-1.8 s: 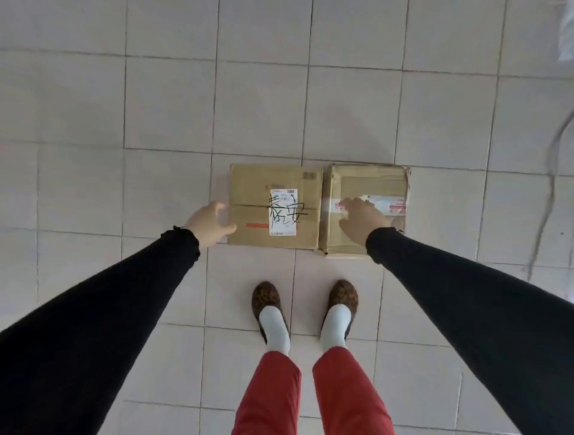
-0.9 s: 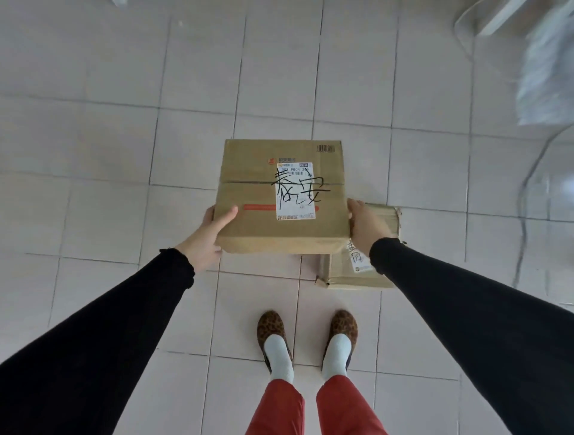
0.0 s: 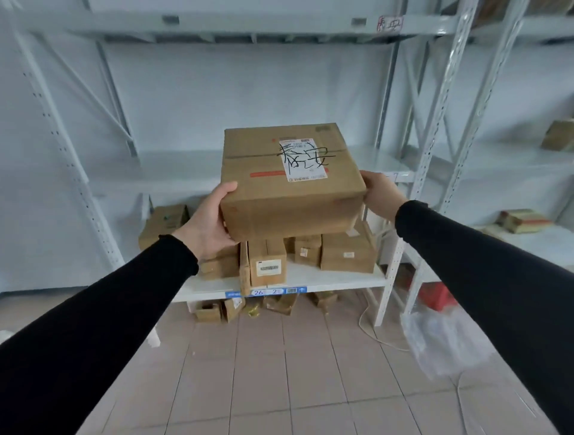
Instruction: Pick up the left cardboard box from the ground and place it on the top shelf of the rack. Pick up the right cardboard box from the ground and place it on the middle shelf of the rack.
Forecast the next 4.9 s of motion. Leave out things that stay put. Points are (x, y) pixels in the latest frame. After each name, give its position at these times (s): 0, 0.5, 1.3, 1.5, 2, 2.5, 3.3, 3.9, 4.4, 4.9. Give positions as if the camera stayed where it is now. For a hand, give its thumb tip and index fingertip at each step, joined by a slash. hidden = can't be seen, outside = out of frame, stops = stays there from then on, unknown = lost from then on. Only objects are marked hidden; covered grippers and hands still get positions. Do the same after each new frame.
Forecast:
cardboard box with red stripe and white label: (291, 179) (275, 96) outside outside outside outside outside outside outside hidden
left hand: (240, 183)/(249, 189) (228, 91)/(236, 97) outside outside outside outside (338, 5)/outside outside (305, 44)/(306, 34) (269, 157)/(270, 146)
right hand: (360, 192)/(343, 183) (341, 119)/(342, 121) (390, 18)/(396, 28) (382, 18)/(390, 15) outside outside/(411, 4) (391, 4)/(398, 12) outside/(403, 3) (354, 44)/(356, 36) (315, 152)/(318, 144)

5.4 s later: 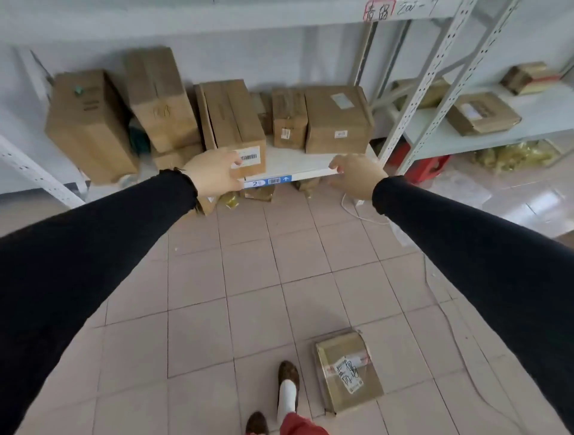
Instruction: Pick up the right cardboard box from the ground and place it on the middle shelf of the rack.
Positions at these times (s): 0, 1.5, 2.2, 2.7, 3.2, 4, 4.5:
flat cardboard box with red and white tape: (348, 371) (348, 371) (351, 363) (380, 270) (416, 122) outside outside
left hand: (243, 185)/(239, 164) (336, 409)/(321, 398) (341, 388)/(327, 386) (362, 300)/(337, 292) (407, 148)/(357, 140) outside outside
right hand: (332, 180)/(334, 170) (395, 385)/(390, 377) (393, 374)/(384, 373) (447, 283)/(439, 291) (512, 136)/(493, 135) outside outside

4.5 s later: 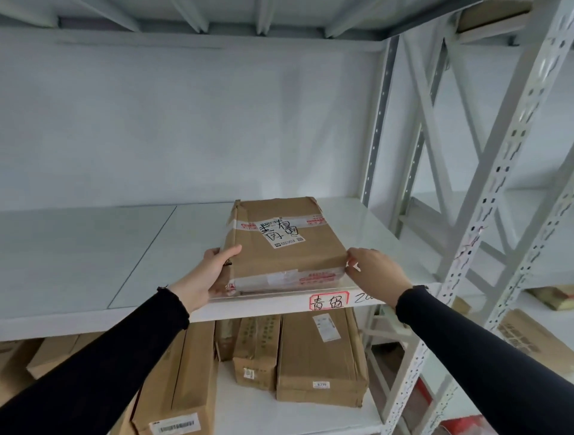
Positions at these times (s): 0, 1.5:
flat cardboard box with red and white tape: (283, 244) (278, 211)
left hand: (244, 245)/(237, 255) (247, 227)/(240, 220)
right hand: (351, 264)/(347, 265) (315, 230)/(317, 220)

